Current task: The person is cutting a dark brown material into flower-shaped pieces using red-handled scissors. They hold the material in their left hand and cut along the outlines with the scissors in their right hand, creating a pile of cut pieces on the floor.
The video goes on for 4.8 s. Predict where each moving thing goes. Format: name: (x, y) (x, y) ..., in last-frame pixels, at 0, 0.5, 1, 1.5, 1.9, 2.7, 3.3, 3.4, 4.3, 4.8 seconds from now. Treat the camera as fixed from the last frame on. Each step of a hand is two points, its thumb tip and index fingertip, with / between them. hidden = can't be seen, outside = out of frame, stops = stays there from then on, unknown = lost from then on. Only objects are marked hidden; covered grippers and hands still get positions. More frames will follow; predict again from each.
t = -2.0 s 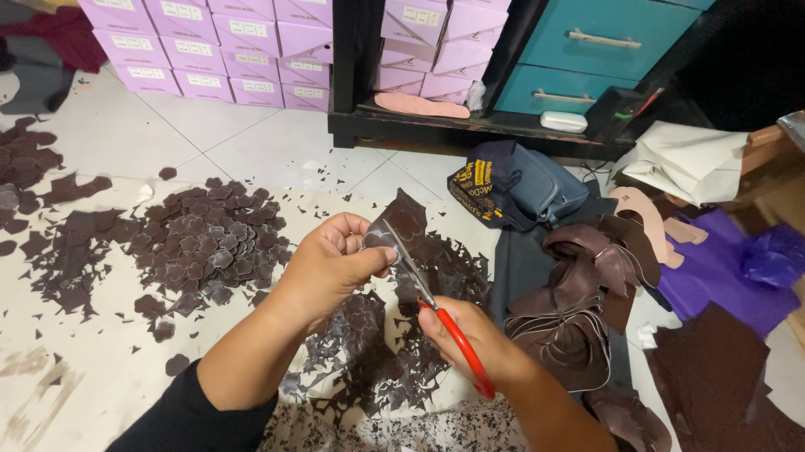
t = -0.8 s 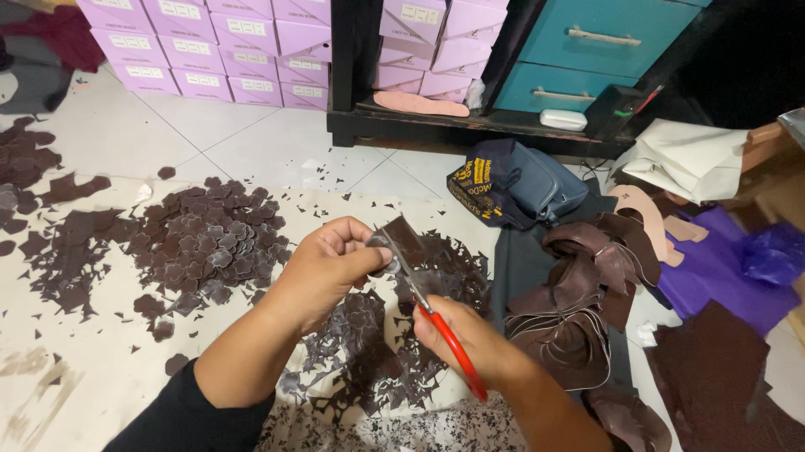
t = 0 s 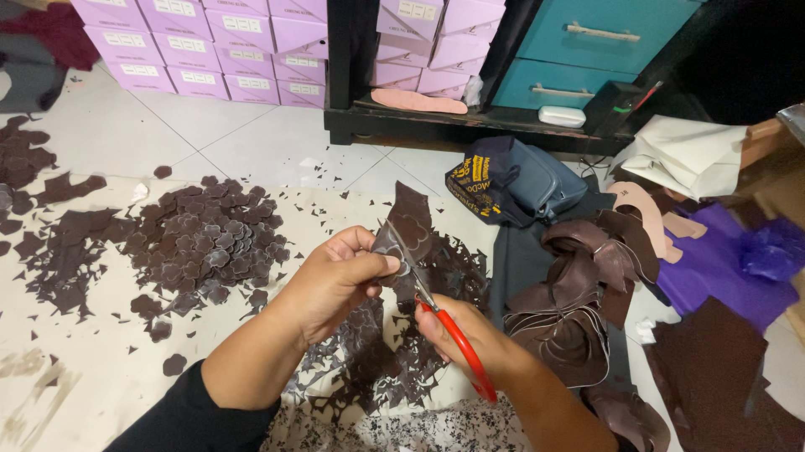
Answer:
red-handled scissors: (439, 313) (438, 318) (440, 309) (434, 305) (433, 304) (435, 310) (424, 276) stops
brown strip with flower outlines: (406, 235) (402, 242) (398, 233) (394, 227) (396, 225) (405, 231) (414, 206) (416, 204) (393, 223) (388, 225)
left hand: (392, 259)/(379, 253) (389, 261)/(379, 253) (389, 252)/(373, 249) (387, 250)/(368, 248) (385, 245)/(386, 247) (384, 252)/(383, 253) (392, 213)/(399, 217) (394, 213)/(400, 218) (382, 220)/(383, 218) (379, 209)/(384, 221)
right hand: (424, 317)/(426, 334) (424, 333)/(427, 339) (425, 307)/(432, 336) (421, 306)/(430, 336) (418, 306)/(428, 332) (418, 311)/(434, 330) (409, 274)/(399, 289) (411, 274)/(409, 298) (412, 280)/(417, 306) (407, 279)/(405, 299)

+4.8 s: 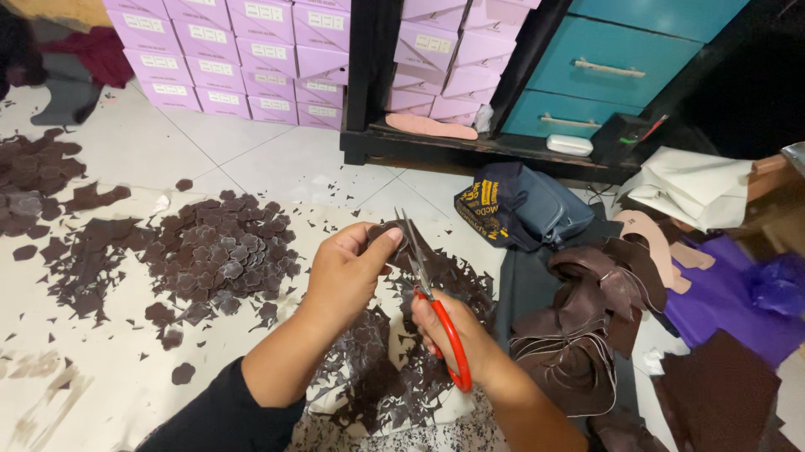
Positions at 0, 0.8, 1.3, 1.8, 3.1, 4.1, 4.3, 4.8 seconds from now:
red-handled scissors: (433, 300) (440, 305) (442, 305) (441, 307) (443, 312) (444, 307) (445, 305) (441, 314)
brown strip with flower outlines: (404, 249) (407, 259) (407, 261) (408, 261) (411, 269) stops
left hand: (396, 233)/(400, 244) (396, 242)/(398, 255) (401, 247)/(401, 253) (403, 248)/(402, 264) (398, 252)/(402, 263) (410, 261)/(406, 263) (414, 261)/(410, 266) (408, 258)/(411, 263)
right hand: (419, 300)/(416, 320) (428, 304)/(432, 332) (430, 305)/(432, 331) (428, 311)/(432, 330) (432, 311)/(438, 341) (434, 308)/(428, 329) (431, 305)/(427, 325) (427, 318)/(426, 332)

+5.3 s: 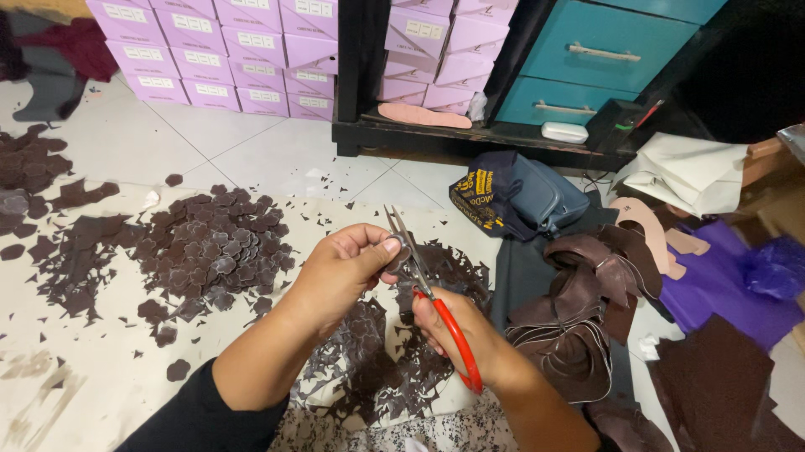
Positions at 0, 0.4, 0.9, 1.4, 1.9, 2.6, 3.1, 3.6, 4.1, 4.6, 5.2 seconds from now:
red-handled scissors: (433, 299) (435, 302) (435, 299) (433, 299) (430, 303) (480, 270) (487, 259) (482, 261) (474, 261) (478, 263) (501, 252)
brown strip with flower outlines: (402, 261) (399, 266) (401, 255) (403, 264) (394, 265) (413, 293) (424, 286) (425, 289) (426, 275) (399, 265) (407, 262)
small brown flower cutout: hidden hidden hidden (385, 234) (367, 237) (402, 252) (376, 253) hidden hidden hidden hidden
left hand: (395, 244)/(399, 251) (388, 248)/(392, 252) (395, 247)/(408, 231) (388, 240)/(403, 247) (368, 240)/(384, 246) (407, 257)/(413, 255) (367, 266)/(366, 266) (277, 234)/(244, 218) (430, 322)/(410, 252) (398, 240)/(426, 239) (381, 239)/(385, 247)
right hand: (422, 298)/(421, 326) (422, 305)/(428, 330) (426, 298)/(422, 329) (425, 299)/(423, 330) (420, 302)/(427, 340) (434, 279)/(456, 279) (448, 273)/(467, 276) (444, 277)/(463, 279) (433, 277)/(449, 278) (431, 278)/(451, 281) (458, 268)/(476, 267)

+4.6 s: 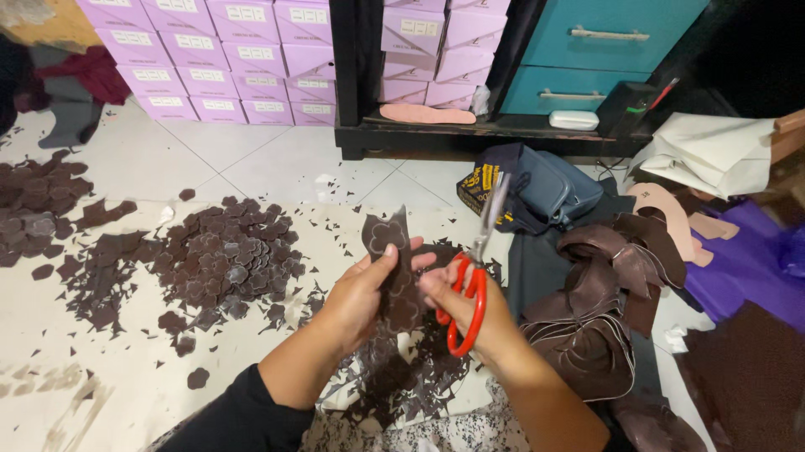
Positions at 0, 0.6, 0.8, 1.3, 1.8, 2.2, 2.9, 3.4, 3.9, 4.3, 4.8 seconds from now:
red-handled scissors: (475, 264) (501, 251) (496, 252) (519, 250) (456, 286) (432, 296) stops
brown strip with flower outlines: (395, 270) (404, 266) (403, 263) (423, 282) (382, 215) (393, 213) (400, 216) (398, 212) (400, 205) (395, 204) (406, 213)
left hand: (391, 245)/(421, 242) (376, 245)/(382, 252) (340, 225)/(378, 240) (394, 292)/(392, 288) (370, 244)/(371, 234) (382, 248)/(379, 239) (387, 251)/(384, 244) (385, 247)/(383, 241) (382, 245)/(382, 236) (382, 241)/(383, 230) (390, 250)/(388, 238)
right hand: (428, 282)/(449, 284) (457, 270)/(476, 268) (455, 270)/(471, 268) (474, 262)/(490, 260) (425, 302)/(442, 302) (400, 319)/(414, 316) (403, 314)/(420, 322) (414, 300)/(413, 322) (410, 308)/(417, 322) (411, 300)/(415, 307) (413, 304)/(413, 315)

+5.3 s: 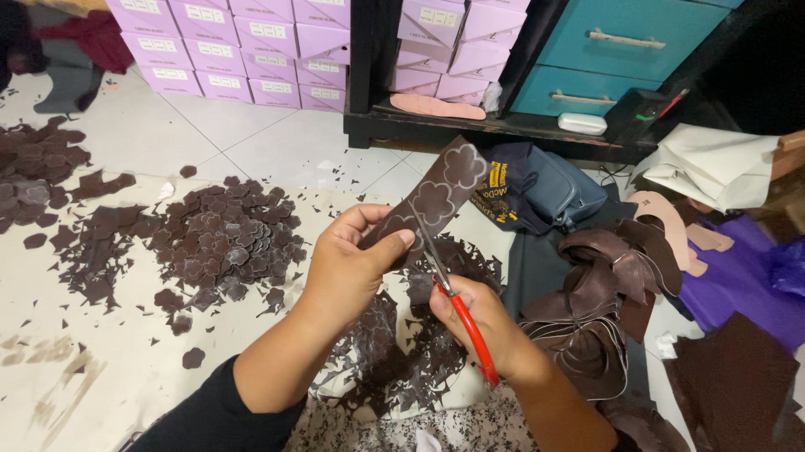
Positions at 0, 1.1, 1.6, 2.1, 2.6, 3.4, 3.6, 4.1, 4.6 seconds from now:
brown strip with flower outlines: (430, 203) (429, 225) (429, 223) (429, 223) (426, 215) (422, 208) (423, 209) (428, 210) (432, 227)
left hand: (406, 235)/(402, 218) (404, 249)/(393, 226) (404, 246)/(393, 226) (404, 243)/(400, 246) (413, 251)/(412, 250) (407, 245)/(402, 244) (403, 245)/(399, 243) (399, 236)/(397, 242) (399, 246)/(398, 249)
right hand: (434, 293)/(439, 312) (428, 309)/(439, 320) (429, 305)/(438, 319) (428, 310)/(439, 317) (438, 300)/(431, 308) (436, 292)/(428, 314) (435, 295)/(433, 316) (429, 297)/(444, 323) (425, 303)/(428, 321)

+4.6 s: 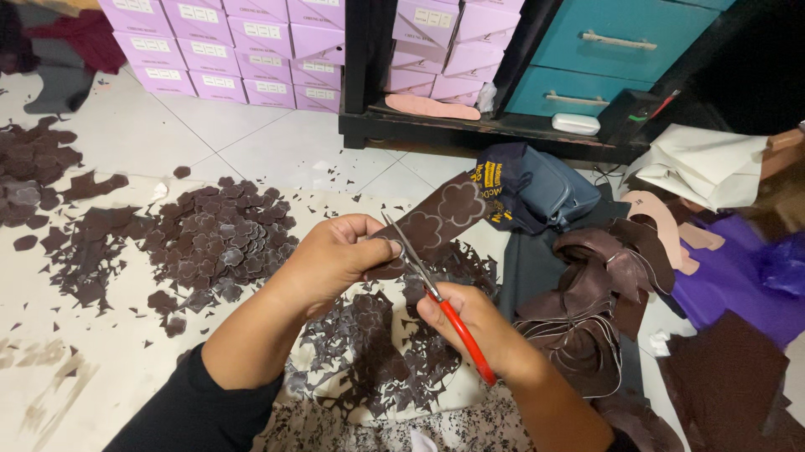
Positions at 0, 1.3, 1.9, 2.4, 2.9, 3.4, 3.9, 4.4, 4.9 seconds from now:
brown strip with flower outlines: (426, 226) (438, 235) (430, 244) (426, 252) (429, 251) (431, 253) (431, 257) (438, 242) (439, 236)
left hand: (393, 245)/(392, 248) (404, 241)/(407, 242) (398, 237)/(400, 241) (397, 245)/(402, 251) (392, 237)/(399, 240) (398, 250)/(399, 253) (399, 243)/(399, 248) (411, 245)/(418, 250) (413, 244)/(415, 251)
right hand: (419, 302)/(423, 320) (431, 287)/(432, 310) (422, 293)/(429, 318) (426, 297)/(436, 320) (427, 294)/(436, 321) (428, 305)/(435, 323) (429, 303)/(433, 320) (433, 288)/(427, 308) (433, 283)/(431, 310)

